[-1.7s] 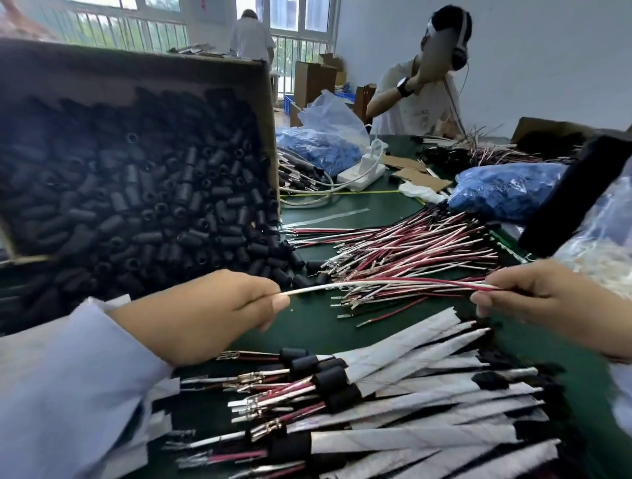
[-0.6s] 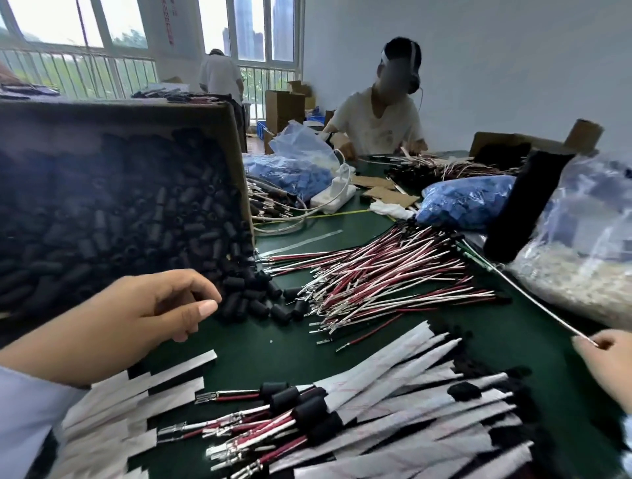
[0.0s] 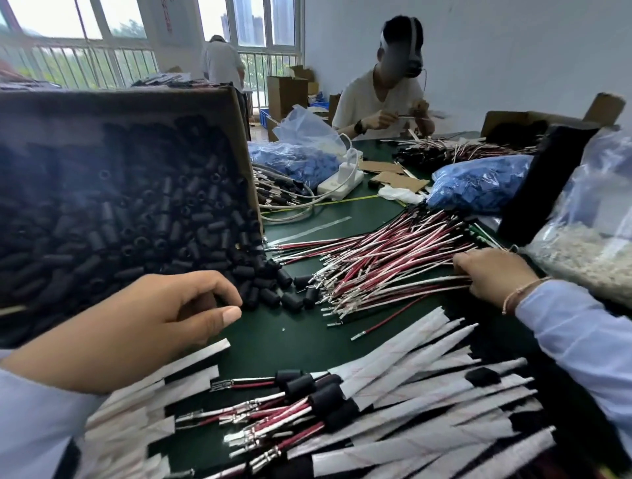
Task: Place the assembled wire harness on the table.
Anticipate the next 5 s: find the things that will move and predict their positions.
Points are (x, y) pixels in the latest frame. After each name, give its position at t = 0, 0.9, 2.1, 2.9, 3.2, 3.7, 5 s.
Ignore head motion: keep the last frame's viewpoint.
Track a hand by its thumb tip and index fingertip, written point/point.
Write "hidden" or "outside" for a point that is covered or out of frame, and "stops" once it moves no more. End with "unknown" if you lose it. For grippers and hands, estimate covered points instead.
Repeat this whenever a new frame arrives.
red and white wire harness: (549, 282) (514, 274) stops
red and white wire harness: (434, 281) (395, 334) (320, 325) (334, 322) hidden hidden (319, 336)
white flat sleeve: hidden hidden (60, 448) (240, 315) hidden hidden (147, 353)
left hand: (235, 315)/(248, 300) (297, 337)/(261, 377) (132, 440)/(151, 422) (258, 311)/(253, 321) unknown
right hand: (475, 272)/(461, 265) (284, 346)/(283, 341) (273, 328)/(256, 330) (283, 319)/(267, 322) unknown

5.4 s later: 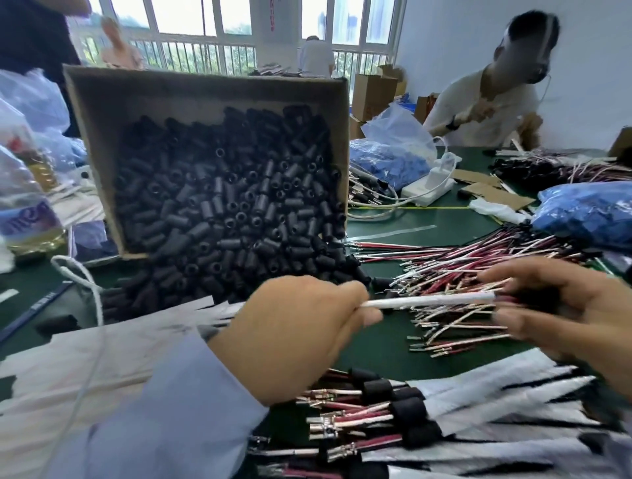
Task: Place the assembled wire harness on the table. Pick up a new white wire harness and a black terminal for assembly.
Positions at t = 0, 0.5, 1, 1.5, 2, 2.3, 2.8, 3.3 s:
red and white wire harness: (434, 300) (487, 347) (546, 362) (530, 345) (533, 345) (535, 353) (544, 387) (470, 399)
white flat sleeve: (405, 302) (527, 353) (618, 396) (621, 396) (629, 400) (628, 402) outside (524, 408)
black rubber terminal cap: hidden hidden hidden (363, 268) (387, 286) (385, 292) (423, 316) (407, 391)
left hand: (391, 316)/(357, 315) (398, 339)/(377, 371) (333, 274)/(317, 266) (354, 270)/(376, 264) (383, 290)/(403, 283) (385, 281)/(400, 290) (429, 314)/(409, 285) (383, 388)/(363, 365)
right hand: (499, 335)/(467, 288) (386, 345)/(366, 318) (422, 299)/(417, 304) (428, 290)/(416, 284) (437, 298)/(414, 280) (432, 302)/(417, 279) (394, 343)/(397, 299) (479, 311)/(506, 338)

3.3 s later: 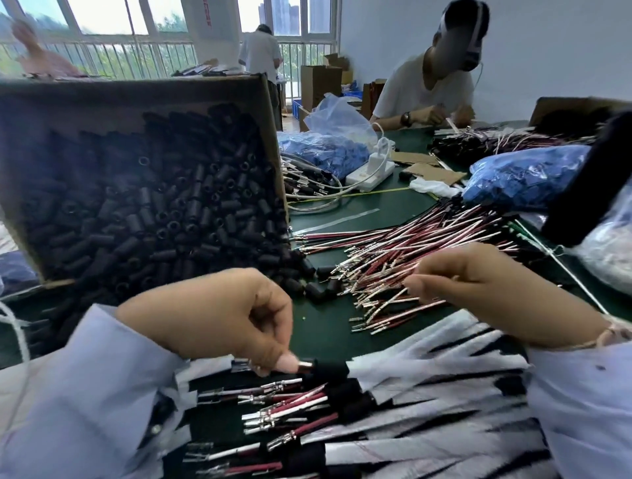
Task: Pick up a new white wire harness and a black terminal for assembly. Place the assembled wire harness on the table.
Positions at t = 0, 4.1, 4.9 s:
red and white wire harness: (385, 367) (358, 385) (358, 385)
white flat sleeve: (430, 366) (369, 377) (369, 377)
black rubber terminal cap: (331, 371) (337, 398) (337, 398)
white flat sleeve: hidden (252, 316) (272, 284)
left hand: (307, 373)/(289, 354) (250, 318)/(276, 312) (282, 283)/(289, 289)
right hand: (396, 285)/(422, 306) (329, 300)/(317, 290) (349, 302)/(333, 287)

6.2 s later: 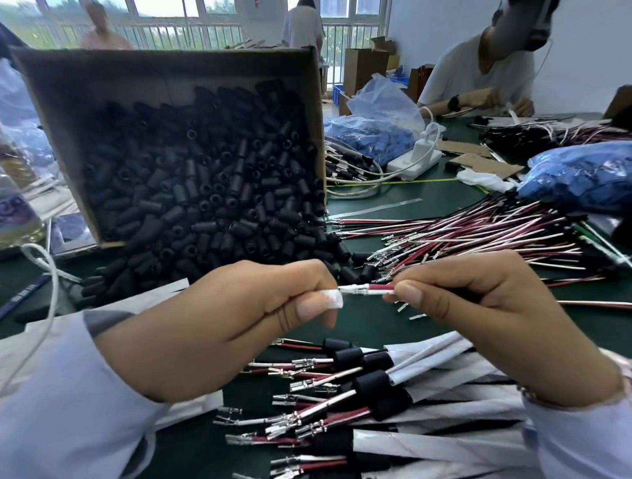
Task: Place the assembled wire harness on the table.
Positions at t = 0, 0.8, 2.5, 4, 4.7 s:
red and white wire harness: (459, 294) (445, 317) hidden (504, 310) (498, 324)
white flat sleeve: (331, 299) (323, 282) hidden (602, 339) (592, 354)
left hand: (330, 300)/(332, 317) (323, 286)/(321, 302) unknown
right hand: (396, 290)/(387, 287) (388, 292)/(350, 269) unknown

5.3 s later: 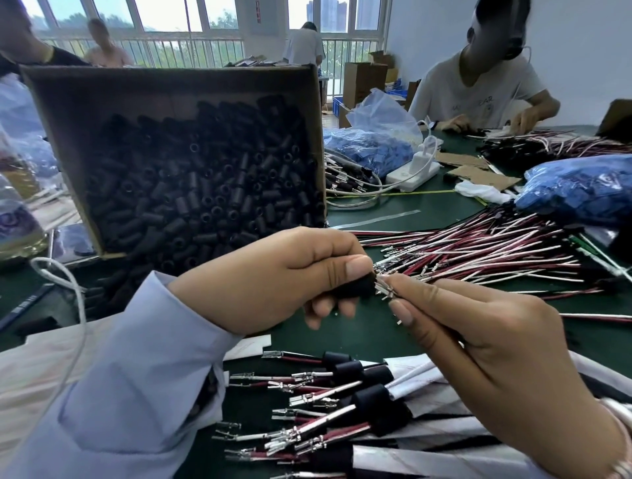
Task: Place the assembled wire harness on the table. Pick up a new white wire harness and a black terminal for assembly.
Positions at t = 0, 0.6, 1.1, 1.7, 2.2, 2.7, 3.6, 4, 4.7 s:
red and white wire harness: (499, 336) (507, 350) (503, 361) (438, 361) (429, 366) stops
white flat sleeve: (594, 371) (599, 378) (609, 395) (485, 348) (450, 362) stops
black rubber terminal cap: (355, 286) (366, 290) (373, 328) (381, 371) (390, 370) stops
red and white wire harness: hidden hidden hidden hidden (475, 284) (488, 290) (449, 269) (434, 288) (372, 266)
white flat sleeve: hidden hidden hidden hidden hidden (176, 427) (311, 263) (323, 265) (160, 271)
left hand: (374, 265)/(367, 294) (392, 296)/(372, 293) (459, 326)/(401, 318) (329, 385)/(312, 367) (297, 322)/(285, 319) (180, 436)/(177, 446) (323, 266)/(334, 259) (332, 265)/(353, 256) (293, 246)/(280, 258)
right hand: (404, 303)/(374, 277) (387, 303)/(362, 292) (379, 357)/(372, 284) (431, 292)/(453, 298) (475, 289)/(474, 293) (476, 293)/(493, 313) (385, 254)/(373, 262) (397, 277)/(364, 291) (414, 283)/(419, 304)

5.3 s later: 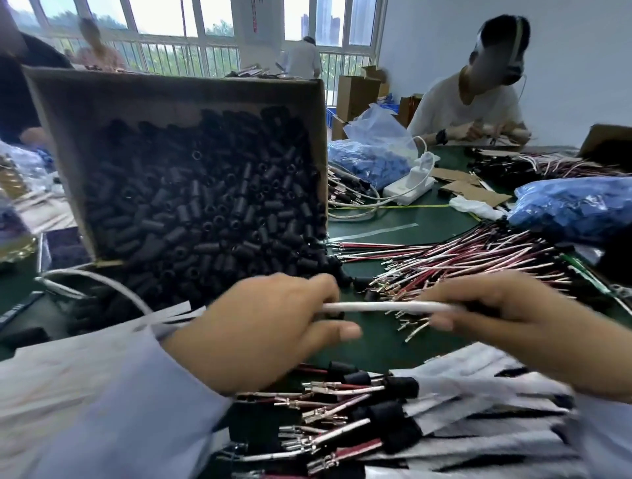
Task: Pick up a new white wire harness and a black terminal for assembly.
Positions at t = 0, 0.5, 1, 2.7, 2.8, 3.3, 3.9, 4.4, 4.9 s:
red and white wire harness: (405, 307) (455, 296) (477, 306) (490, 329) (488, 328) (490, 325) (478, 327) (482, 330) (509, 380)
white flat sleeve: (380, 307) (580, 318) hidden hidden hidden hidden hidden (615, 394) (599, 410)
black rubber terminal cap: (335, 312) (335, 312) (341, 292) (366, 290) (369, 290) (367, 294) (366, 287) (368, 283) (386, 330)
left hand: (365, 318)/(335, 310) (324, 282)/(322, 298) (342, 302)/(352, 289) (361, 296)/(372, 293) (371, 299)/(375, 295) (366, 299)/(373, 296) (363, 301)/(372, 300) (362, 295)/(372, 298) (389, 337)/(394, 326)
right hand: (433, 330)/(409, 310) (410, 287)/(402, 303) (413, 293)/(402, 295) (418, 305)/(391, 293) (420, 299)/(392, 289) (411, 309)/(386, 293) (410, 303)/(380, 271) (406, 294)/(381, 277) (364, 344)/(359, 312)

